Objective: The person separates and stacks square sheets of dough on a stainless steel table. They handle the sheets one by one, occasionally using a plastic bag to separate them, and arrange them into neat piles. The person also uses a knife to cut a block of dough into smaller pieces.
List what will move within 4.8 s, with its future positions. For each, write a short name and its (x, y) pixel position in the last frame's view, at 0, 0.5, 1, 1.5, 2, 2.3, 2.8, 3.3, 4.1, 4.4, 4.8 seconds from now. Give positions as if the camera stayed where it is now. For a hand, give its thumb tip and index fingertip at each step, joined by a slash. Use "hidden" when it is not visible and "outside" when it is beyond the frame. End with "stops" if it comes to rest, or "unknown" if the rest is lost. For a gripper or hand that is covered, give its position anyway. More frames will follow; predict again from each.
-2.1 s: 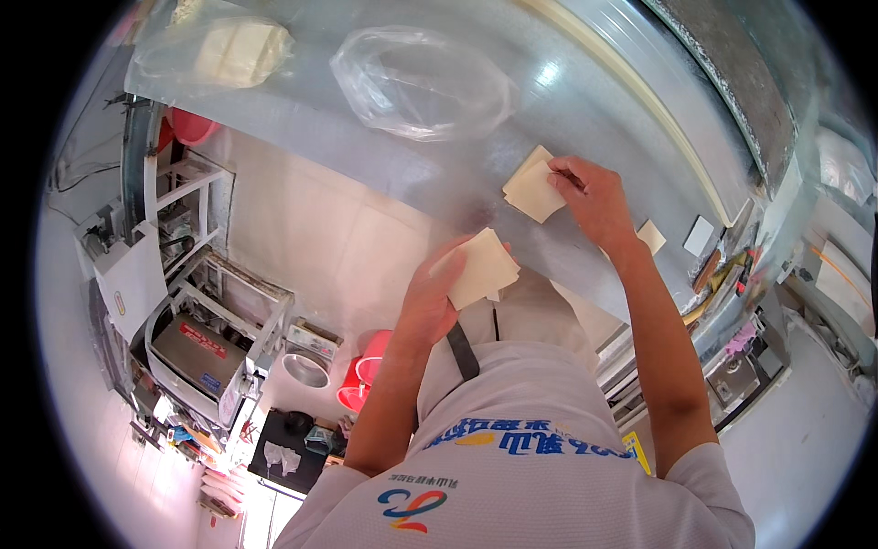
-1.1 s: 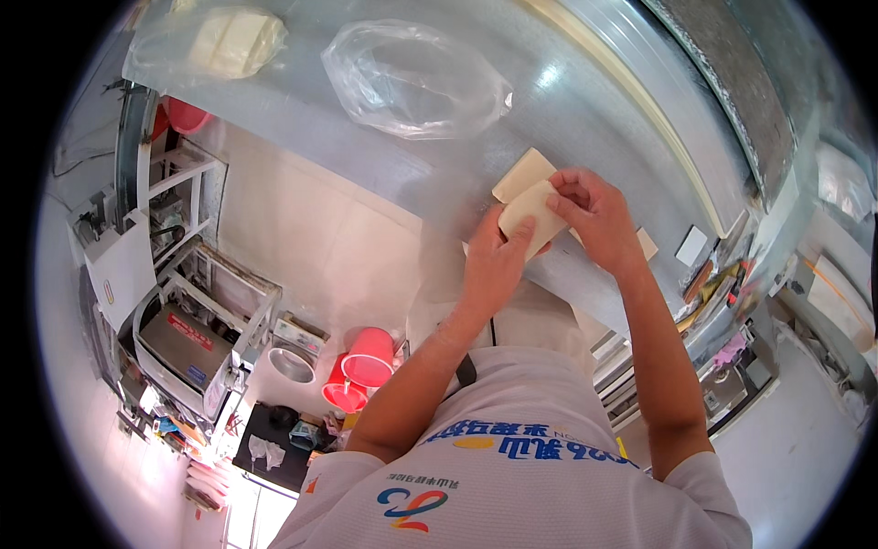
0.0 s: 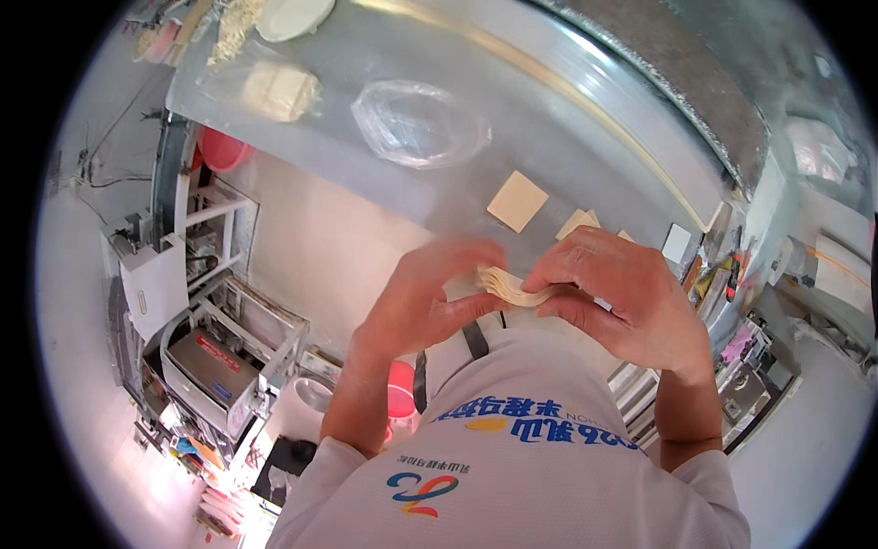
small stack of square dough sheets: (513, 288) (595, 329) (612, 422) (590, 417) (564, 427) (556, 429) (564, 389) (535, 345) (530, 332) (531, 327) (521, 302)
left hand: (506, 296)/(505, 252) (581, 359)/(595, 324) (584, 418)/(636, 409) (565, 416)/(611, 403) (551, 398)/(570, 397) (550, 399)/(562, 394) (558, 376)/(565, 353) (535, 339)/(541, 318) (527, 332)/(532, 306) (529, 328)/(533, 303) (529, 312)/(520, 291)
right hand: (548, 311)/(543, 286) (619, 399)/(694, 367) (614, 425)/(681, 395) (600, 432)/(622, 439) (601, 445)/(620, 446) (599, 440)/(612, 440) (626, 390)/(633, 382) (600, 351)/(595, 328) (569, 355)/(579, 338) (567, 346)/(578, 331) (548, 316)/(555, 292)

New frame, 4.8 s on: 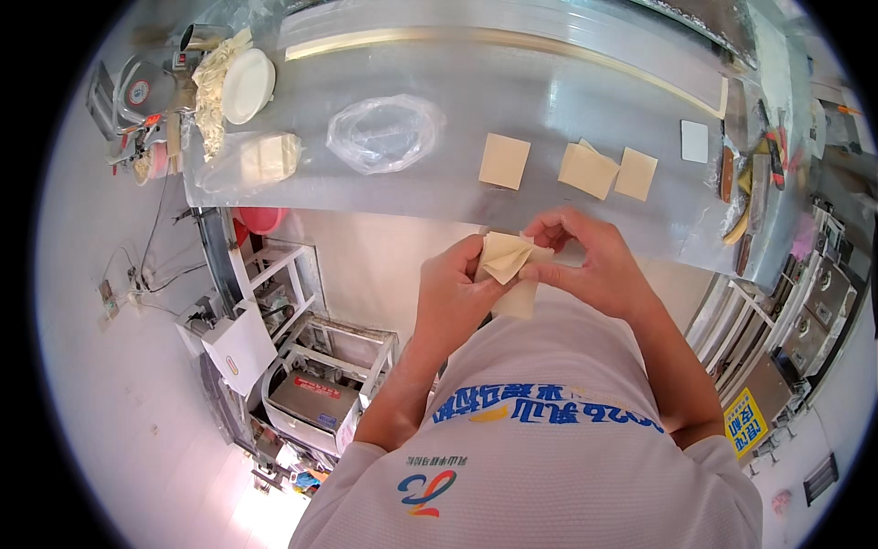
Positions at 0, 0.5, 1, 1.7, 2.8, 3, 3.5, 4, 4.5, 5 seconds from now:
small stack of square dough sheets: (506, 261) (520, 253) (512, 193) (502, 162) hidden hidden hidden hidden hidden hidden
thick stack of square dough sheets: (503, 161) (503, 161) (503, 161) (507, 165) (392, 200) (370, 160) (341, 160) (400, 173) (480, 200) (535, 208)
left hand: (521, 268)/(510, 250) (526, 255)/(524, 228) (504, 191)/(500, 185) (494, 185)/(488, 195) (379, 214)/(381, 204) (365, 176)/(366, 171) (343, 187)/(317, 175) (387, 192)/(392, 169) (482, 204)/(471, 199) (535, 224)/(530, 226)
right hand: (533, 267)/(536, 240) (534, 242)/(510, 203) (517, 169)/(520, 165) (516, 142)/(513, 130) (383, 172)/(385, 181) (360, 157)/(364, 147) (334, 167)/(319, 148) (379, 152)/(378, 134) (510, 149)/(463, 179) (572, 162)/(540, 175)

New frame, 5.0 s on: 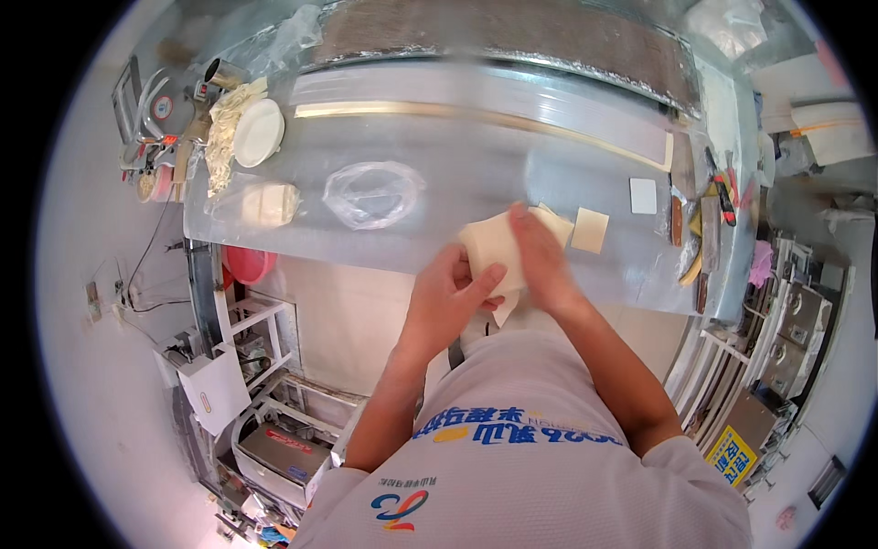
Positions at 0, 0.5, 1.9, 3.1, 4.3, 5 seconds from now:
thick stack of square dough sheets: (495, 253) (581, 227) (603, 221) (331, 185) (261, 137) (224, 98)
left hand: (493, 261)/(490, 266) (462, 249)/(474, 262) (592, 265)/(559, 156) (310, 178)/(347, 155) (228, 202)/(241, 198) (230, 214)/(242, 213)
right hand: (524, 213)/(500, 227) (597, 178)/(569, 160) (638, 180)/(590, 142) (321, 153)/(349, 145) (263, 131)/(271, 117) (221, 81)/(232, 87)

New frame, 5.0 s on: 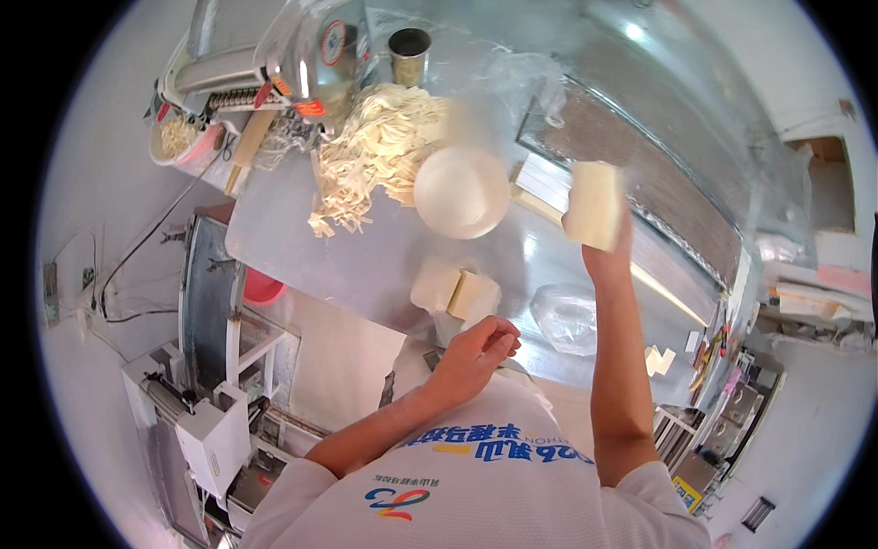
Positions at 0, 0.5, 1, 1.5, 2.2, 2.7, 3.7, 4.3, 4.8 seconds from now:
thick stack of square dough sheets: (594, 205) (625, 245) (620, 270) (628, 315) (691, 384) (695, 397) (701, 393) (707, 408) (702, 399)
left hand: (510, 339)/(514, 337) (528, 321)/(534, 317) (600, 257)/(618, 250) (628, 278)/(647, 273) (693, 324)/(710, 327) (688, 361)/(705, 351) (724, 369)/(719, 341) (701, 430)/(705, 380) (698, 419)/(699, 371)
right hand: (604, 180)/(578, 178) (647, 225)/(633, 203) (638, 249)/(629, 244) (663, 287)/(644, 278) (723, 360)/(724, 342) (728, 384)/(723, 360) (708, 384)/(706, 356) (711, 405)/(713, 376) (707, 397)/(713, 356)

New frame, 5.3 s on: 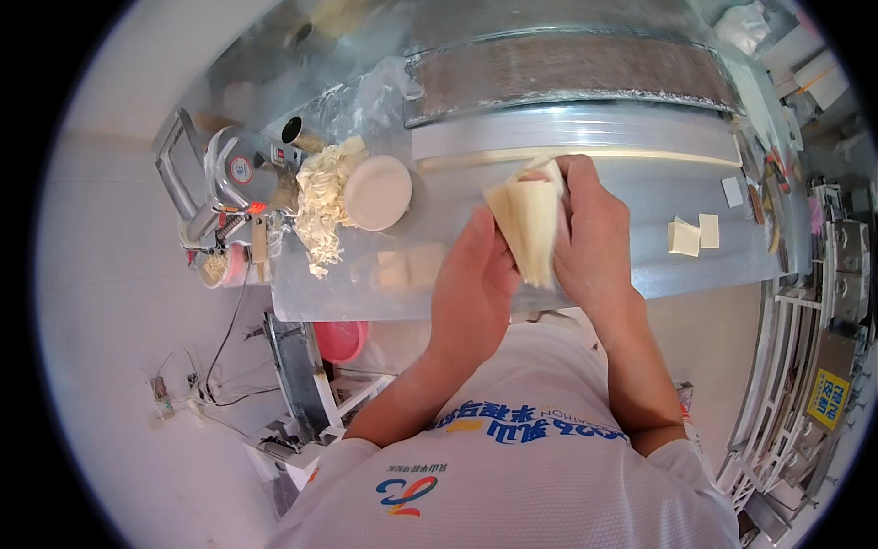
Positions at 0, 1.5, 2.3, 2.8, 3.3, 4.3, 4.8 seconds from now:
thick stack of square dough sheets: (528, 222) (364, 194) (389, 199) (376, 193) (372, 191) (468, 214) (467, 230)
left hand: (473, 213)/(521, 190) (356, 181)/(358, 191) (398, 188)/(388, 190) (361, 179)/(365, 168) (358, 172)/(350, 156) (463, 217)/(464, 199) (457, 217)/(463, 199)
right hand: (531, 192)/(554, 179) (441, 208)/(445, 214) (479, 239)/(481, 244) (493, 240)/(494, 244) (499, 242)/(499, 246) (506, 189)/(465, 191) (520, 198)/(474, 198)

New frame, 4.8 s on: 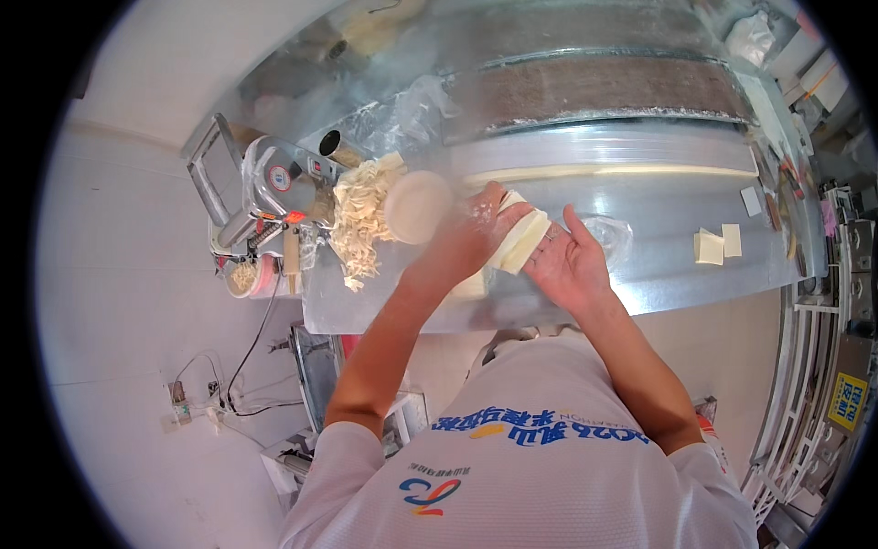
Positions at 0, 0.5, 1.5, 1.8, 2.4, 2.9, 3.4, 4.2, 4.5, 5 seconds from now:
thick stack of square dough sheets: (519, 236) (476, 244) (514, 248) (507, 256) (505, 265) (500, 269) (495, 274) (484, 270) stops
left hand: (510, 223)/(515, 207) (482, 206)/(504, 226) (480, 200)/(519, 210) (473, 214)/(516, 213) (478, 216)/(512, 228) (474, 209)/(512, 232) (479, 213)/(515, 231) (460, 215)/(496, 237) (461, 211)/(496, 234) (464, 210)/(504, 231)
right hand: (568, 207)/(525, 207) (550, 237)/(531, 236) (561, 234)/(547, 234) (567, 238)/(560, 233) (531, 284)/(535, 272) (532, 274)/(531, 268) (520, 272)/(524, 260) (516, 265)/(519, 246) (520, 258)/(520, 245) (521, 258)/(521, 242)

